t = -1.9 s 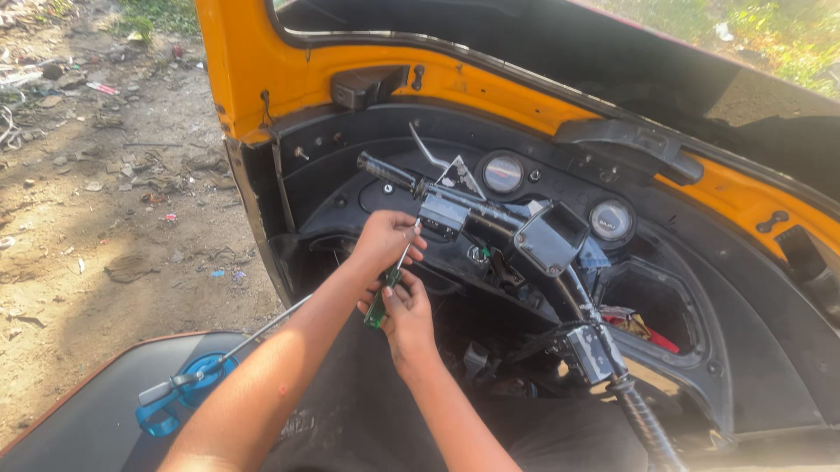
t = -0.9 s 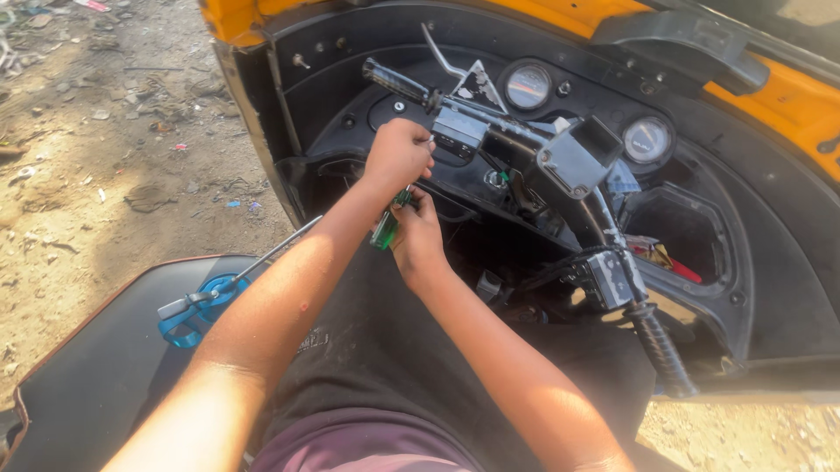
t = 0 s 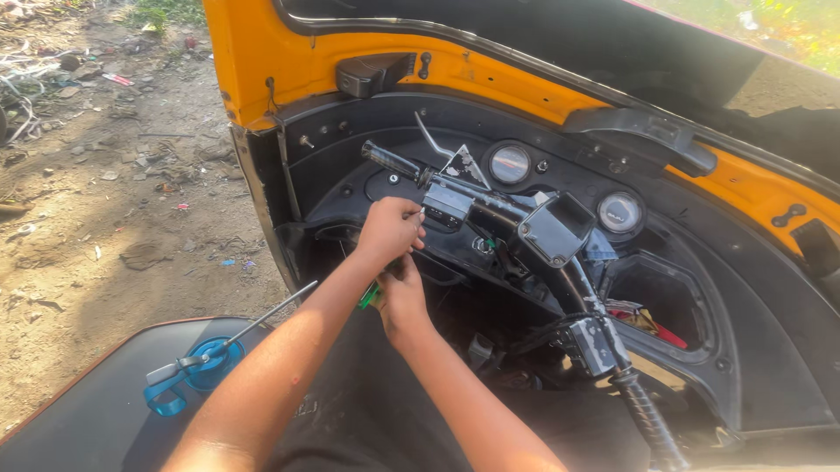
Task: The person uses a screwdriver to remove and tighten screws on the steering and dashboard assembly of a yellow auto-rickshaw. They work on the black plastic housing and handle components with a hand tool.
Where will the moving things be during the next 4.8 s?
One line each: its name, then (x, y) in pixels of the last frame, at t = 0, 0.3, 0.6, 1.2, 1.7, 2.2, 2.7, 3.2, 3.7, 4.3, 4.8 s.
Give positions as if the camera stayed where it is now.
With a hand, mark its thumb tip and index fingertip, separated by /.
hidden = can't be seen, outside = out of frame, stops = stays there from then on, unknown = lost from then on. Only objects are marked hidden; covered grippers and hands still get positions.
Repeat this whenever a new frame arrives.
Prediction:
green-handled screwdriver: (388, 266) (388, 265) (386, 266) (391, 264) (365, 249) (382, 255) (389, 257) (378, 259) (388, 265) stops
left hand: (421, 214)/(424, 211) (418, 215)/(421, 216) (414, 216)/(419, 218) (389, 243)/(382, 248) (340, 273)/(337, 255) (363, 288)/(351, 268) (364, 283)/(365, 297) (365, 293)/(347, 305) (370, 316)/(355, 300) (369, 309)/(361, 292) (365, 305)/(353, 294)
right hand: (375, 267)/(381, 243) (376, 269)/(379, 248) (375, 269)/(376, 248) (380, 268)/(383, 258) (359, 250)/(352, 249) (374, 241)/(372, 256) (376, 263)/(373, 260) (384, 260)/(367, 267) (378, 269)/(371, 274) (379, 270)/(379, 267) (377, 268)/(373, 263)

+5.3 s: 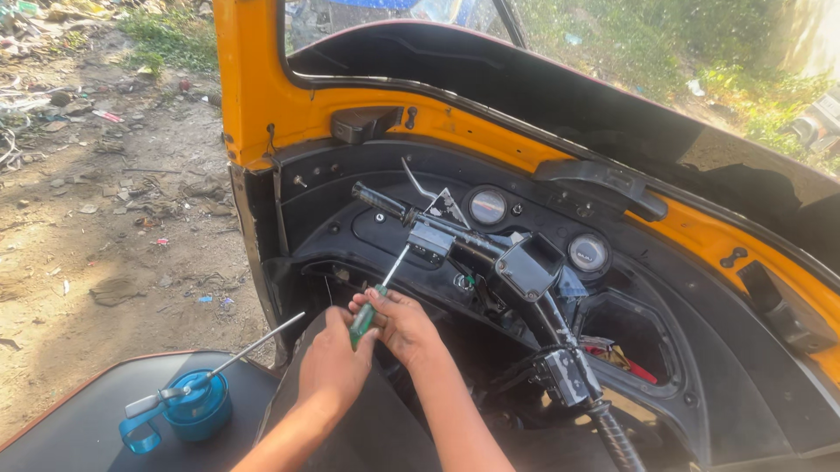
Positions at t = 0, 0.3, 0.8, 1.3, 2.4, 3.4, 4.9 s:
green-handled screwdriver: (381, 290) (380, 287) (376, 283) (385, 284) (384, 282) (399, 336) (517, 226)
left hand: (366, 326)/(349, 328) (348, 310)/(354, 332) (343, 304)/(348, 330) (369, 324)/(355, 312) (360, 287)/(348, 304) (409, 243)/(412, 252) (417, 235)/(416, 244)
right hand: (374, 292)/(367, 291) (375, 290)/(368, 287) (376, 289)/(367, 286) (377, 287)/(373, 286) (379, 290)/(369, 290) (393, 345)/(387, 347) (521, 242)/(531, 227)

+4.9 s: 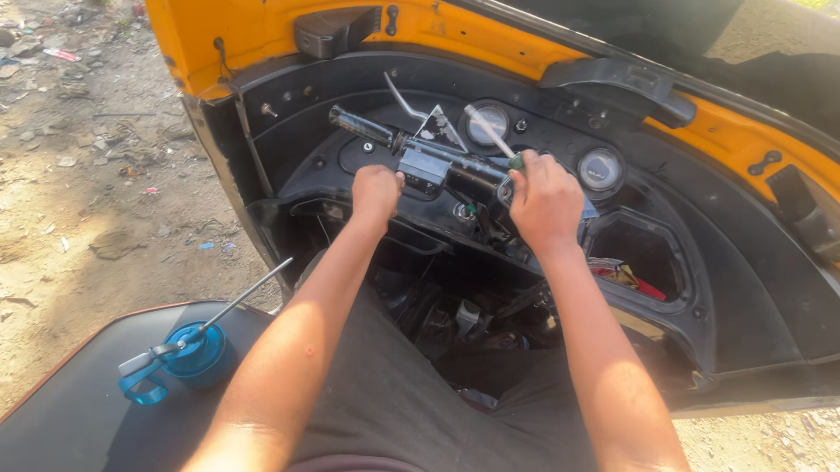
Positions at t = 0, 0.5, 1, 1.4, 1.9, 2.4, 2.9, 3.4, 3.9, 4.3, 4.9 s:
green-handled screwdriver: (511, 156) (522, 163) (524, 163) (527, 163) (526, 163) (530, 158) stops
right hand: (516, 175)/(527, 157) (523, 180)/(536, 161) (524, 181)/(537, 164) (527, 180)/(540, 164) (527, 178)/(539, 163) (530, 177)/(542, 161) stops

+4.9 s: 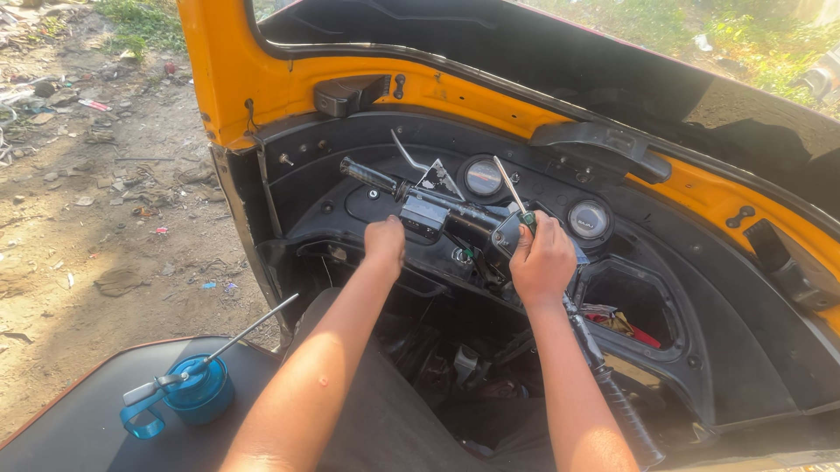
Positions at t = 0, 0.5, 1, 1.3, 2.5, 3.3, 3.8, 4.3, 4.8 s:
green-handled screwdriver: (524, 211) (523, 213) (524, 216) (524, 214) (628, 244) (434, 296) (433, 294) (430, 283) (428, 284)
left hand: (395, 218)/(400, 231) (398, 219)/(395, 225) (388, 218)/(393, 231) (397, 223)/(400, 234) (448, 252)/(443, 256) (384, 327)/(377, 332) (420, 252)/(417, 263) (436, 259)/(433, 253) (437, 256)/(434, 250)
right hand: (523, 226)/(535, 214) (523, 227)/(536, 214) (525, 229)/(537, 216) (523, 228)/(535, 216) (610, 260)/(598, 252) (432, 306)/(439, 279) (430, 308)/(436, 281) (427, 301)/(432, 273) (426, 299)/(431, 274)

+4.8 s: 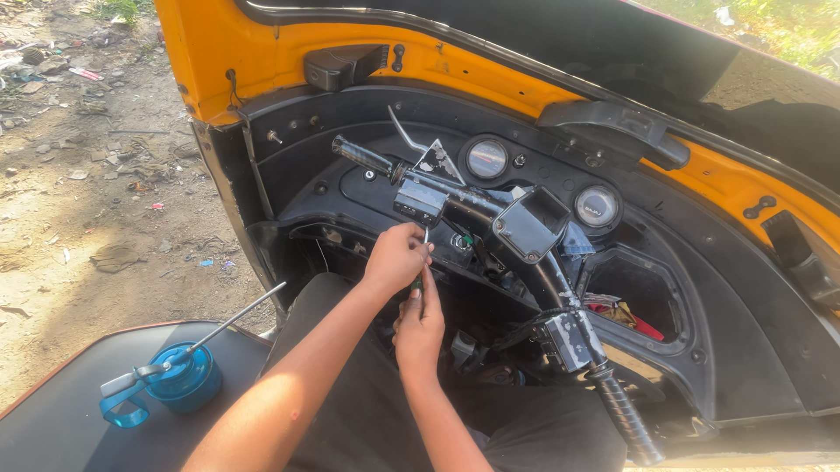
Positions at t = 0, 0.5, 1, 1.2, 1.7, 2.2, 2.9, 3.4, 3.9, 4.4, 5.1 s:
green-handled screwdriver: (419, 275) (411, 281) (395, 266) (387, 265) (394, 275) (402, 277) (405, 287) (406, 295) (395, 283) (408, 285) (406, 293)
left hand: (430, 245)/(427, 238) (427, 242)/(424, 237) (377, 301)/(377, 269) (358, 308)/(360, 273) (387, 304)/(372, 304) (391, 309)/(381, 292) (396, 313)/(395, 317) (389, 306)/(396, 334) (374, 295)/(385, 319) (403, 325)/(389, 323) (380, 313)/(389, 346)
right hand: (416, 292)/(422, 264) (408, 290)/(406, 274) (395, 264)/(381, 261) (389, 260)/(374, 261) (391, 270)/(354, 282) (387, 279)/(372, 295) (407, 261)/(398, 277) (415, 272)/(392, 271) (380, 280)/(376, 298) (397, 275)/(394, 300) (400, 273)/(397, 300)

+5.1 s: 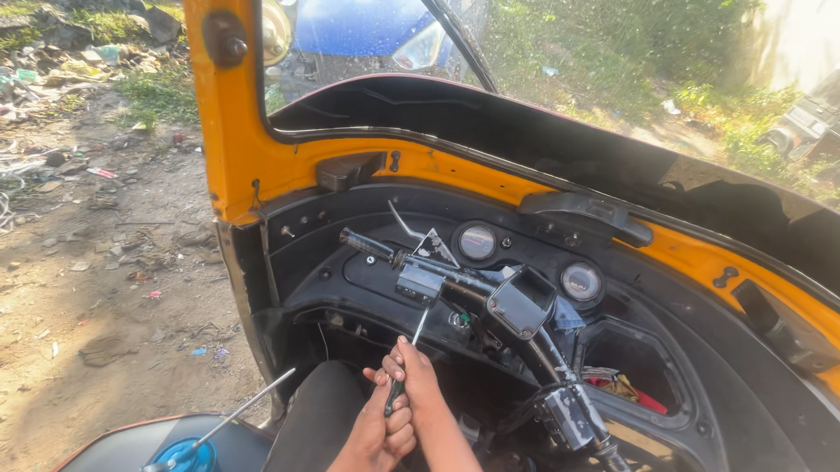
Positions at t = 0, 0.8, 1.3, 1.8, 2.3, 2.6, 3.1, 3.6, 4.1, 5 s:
left hand: (386, 374)/(395, 406) (393, 388)/(407, 412) (393, 390)/(400, 402) (370, 375)/(388, 394) (375, 366)/(389, 395) (380, 371)/(396, 396) (375, 367)/(391, 399) (387, 372)/(395, 396) (405, 373)/(405, 381) (397, 368)/(407, 384)
right hand: (403, 334)/(401, 360) (422, 343)/(403, 359) (412, 336)/(389, 343) (393, 356)/(383, 363) (400, 348)/(386, 351) (401, 356)/(398, 357) (396, 351)/(385, 349) (404, 349)/(390, 347) (395, 336)/(400, 343) (410, 346)/(396, 351)

